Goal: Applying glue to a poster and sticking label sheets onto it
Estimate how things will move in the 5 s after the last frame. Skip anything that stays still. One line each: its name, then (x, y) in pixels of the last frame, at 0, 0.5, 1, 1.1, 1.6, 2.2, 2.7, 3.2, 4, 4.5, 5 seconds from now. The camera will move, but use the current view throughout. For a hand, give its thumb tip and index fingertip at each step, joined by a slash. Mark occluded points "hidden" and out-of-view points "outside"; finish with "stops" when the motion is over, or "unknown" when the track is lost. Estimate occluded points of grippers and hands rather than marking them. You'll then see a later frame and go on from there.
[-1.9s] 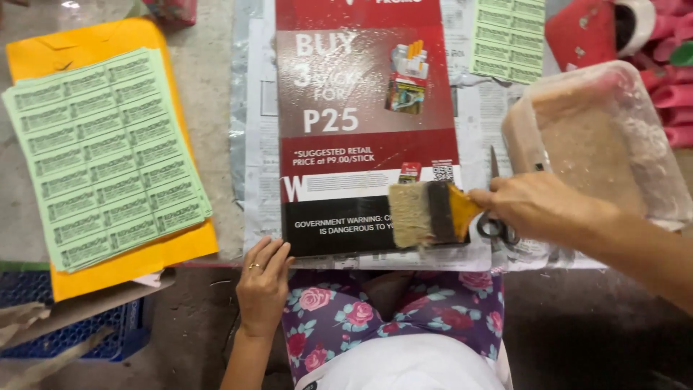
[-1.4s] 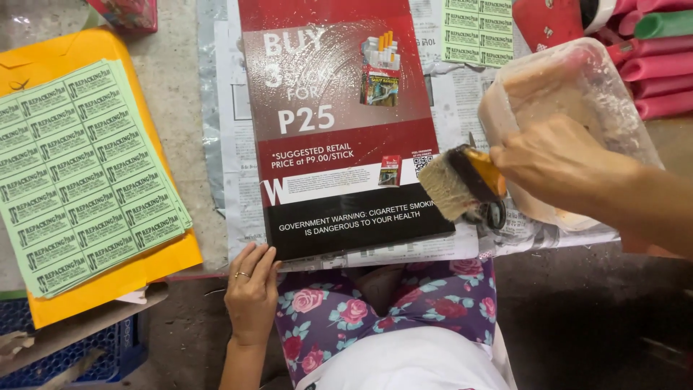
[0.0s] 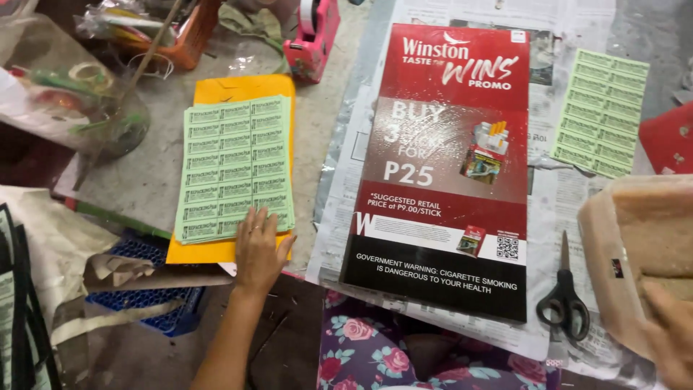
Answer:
green label sheet: (236, 166) (240, 170) (242, 168) (241, 167) (240, 169) (240, 166) (218, 186) (273, 187) (476, 60) (462, 70) (454, 73)
left hand: (294, 237)/(276, 215) (292, 238)/(281, 219) (293, 234)/(285, 219) (290, 231)/(283, 216) (275, 215)/(276, 216) (228, 217)/(235, 215) (180, 311)/(180, 303) (246, 301)/(231, 266) (400, 86)/(406, 73) (396, 82)/(398, 69) (427, 61)/(426, 44)
right hand: (627, 322)/(617, 288) (528, 331)/(517, 287) (517, 329)/(504, 288) (517, 330)/(504, 289) (510, 328)/(496, 289) (486, 330)/(471, 294) (381, 156)/(354, 174) (370, 162)/(358, 153) (528, 83)/(535, 69) (517, 83)/(530, 68) (483, 58)/(494, 39)

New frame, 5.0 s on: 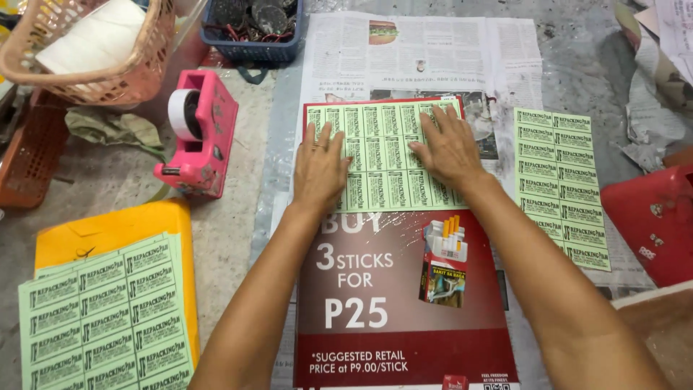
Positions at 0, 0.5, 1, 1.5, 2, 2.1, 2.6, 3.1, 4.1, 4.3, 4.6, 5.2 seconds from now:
green label sheet: (106, 330) (106, 330) (106, 330) (106, 330) (106, 330) (106, 330) (106, 330) (106, 330) (106, 330) (106, 330) (106, 330) (132, 346)
left hand: (347, 157)/(342, 135) (366, 152)/(341, 125) (364, 153)/(341, 124) (325, 200)/(323, 151) (320, 202)/(323, 155) (320, 201)/(322, 154) (323, 202)/(322, 154) (320, 201)/(320, 155) (247, 348)/(249, 328) outside outside outside
right hand: (413, 141)/(421, 115) (398, 136)/(418, 109) (398, 135)/(418, 108) (397, 136)/(417, 110) (374, 207)/(369, 158) (412, 212)/(403, 159) (401, 154)/(395, 134) (338, 131)/(343, 114) (498, 209)/(478, 195) (473, 241)/(460, 216) outside outside

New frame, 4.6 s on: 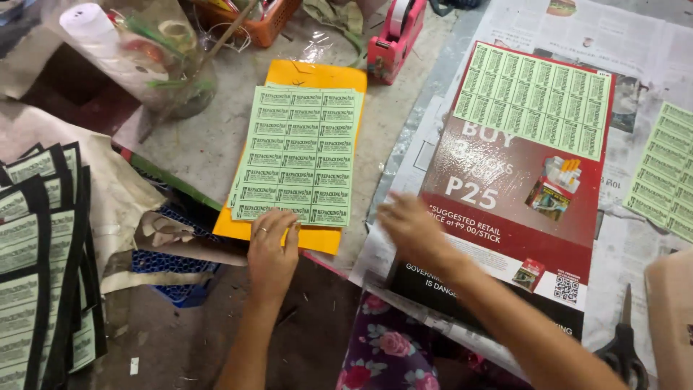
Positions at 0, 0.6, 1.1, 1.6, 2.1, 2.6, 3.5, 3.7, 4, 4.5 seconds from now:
green label sheet: (298, 155) (300, 151) (298, 150) (296, 147) (300, 164) (484, 214) (504, 191) (505, 191) (501, 191) (497, 192)
left hand: (294, 229)/(296, 218) (278, 267)/(282, 258) (283, 263)/(284, 255) (293, 174)/(283, 190) (276, 208)/(268, 194) (411, 200)/(407, 198) (448, 162)/(443, 154) (451, 156)/(439, 141) (481, 135)/(466, 113) (500, 174)/(486, 143)
right hand: (389, 223)/(373, 212) (331, 213)/(331, 212) (332, 197)/(312, 187) (319, 201)/(308, 186) (445, 151)/(411, 170) (572, 219)/(580, 199) (586, 200)/(604, 186) (591, 195)/(620, 181) (581, 205)/(596, 187) (543, 187)/(558, 169)

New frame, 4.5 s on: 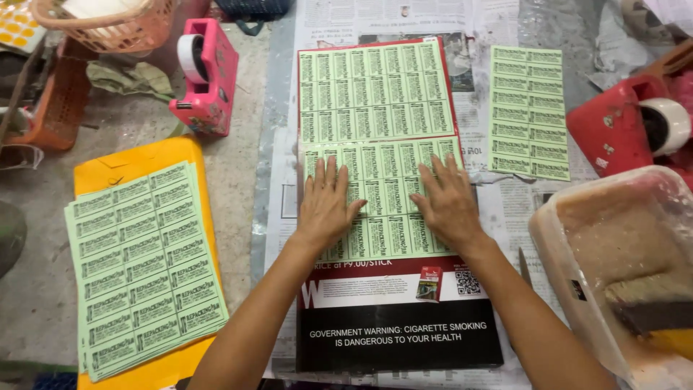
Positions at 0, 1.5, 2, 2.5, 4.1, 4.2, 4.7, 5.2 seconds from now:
narrow green label sheet: (528, 110) (528, 110) (528, 110) (528, 110) (525, 102) (524, 102) (520, 100) (571, 52)
left hand: (366, 198)/(343, 167) (365, 202)/(331, 167) (366, 203)/(332, 168) (344, 232)/(330, 195) unknown
right hand: (410, 194)/(418, 167) (393, 197)/(406, 166) (393, 198)/(406, 167) (422, 181)/(433, 158) (514, 176)/(513, 162) (521, 169)/(516, 155) (554, 125)/(551, 116) (631, 68)/(628, 81)

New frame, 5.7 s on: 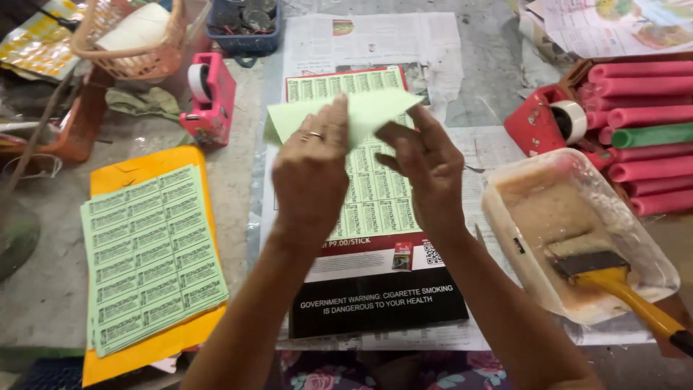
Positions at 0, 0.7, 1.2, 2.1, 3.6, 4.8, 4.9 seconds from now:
narrow green label sheet: (349, 117) (306, 181) (367, 270) (369, 276) stops
left hand: (328, 135)/(342, 91) (247, 215)/(250, 204) (299, 292)/(291, 279) (338, 291)/(329, 266) (345, 295)/(324, 265) (340, 292)/(316, 259) (340, 292)/(316, 259)
right hand: (403, 139)/(408, 108) (395, 181)/(398, 171) (434, 270)/(445, 239) (351, 259)/(355, 230) (392, 291)/(400, 257) stops

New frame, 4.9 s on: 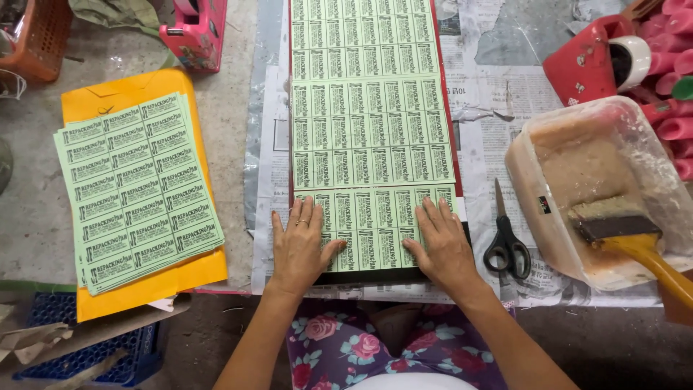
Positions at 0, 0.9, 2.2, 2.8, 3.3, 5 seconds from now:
narrow green label sheet: (377, 229) (378, 228) (370, 240) (372, 237) (370, 241) hidden
left hand: (344, 242)/(320, 207) (323, 255)/(318, 210) (310, 248)/(280, 225) (319, 243)/(287, 202) (263, 207)/(275, 202) unknown
right hand: (400, 242)/(416, 209) (443, 246)/(442, 211) (333, 264)/(330, 227) (342, 258)/(336, 218) (348, 344)/(332, 304) (433, 294)/(412, 270)

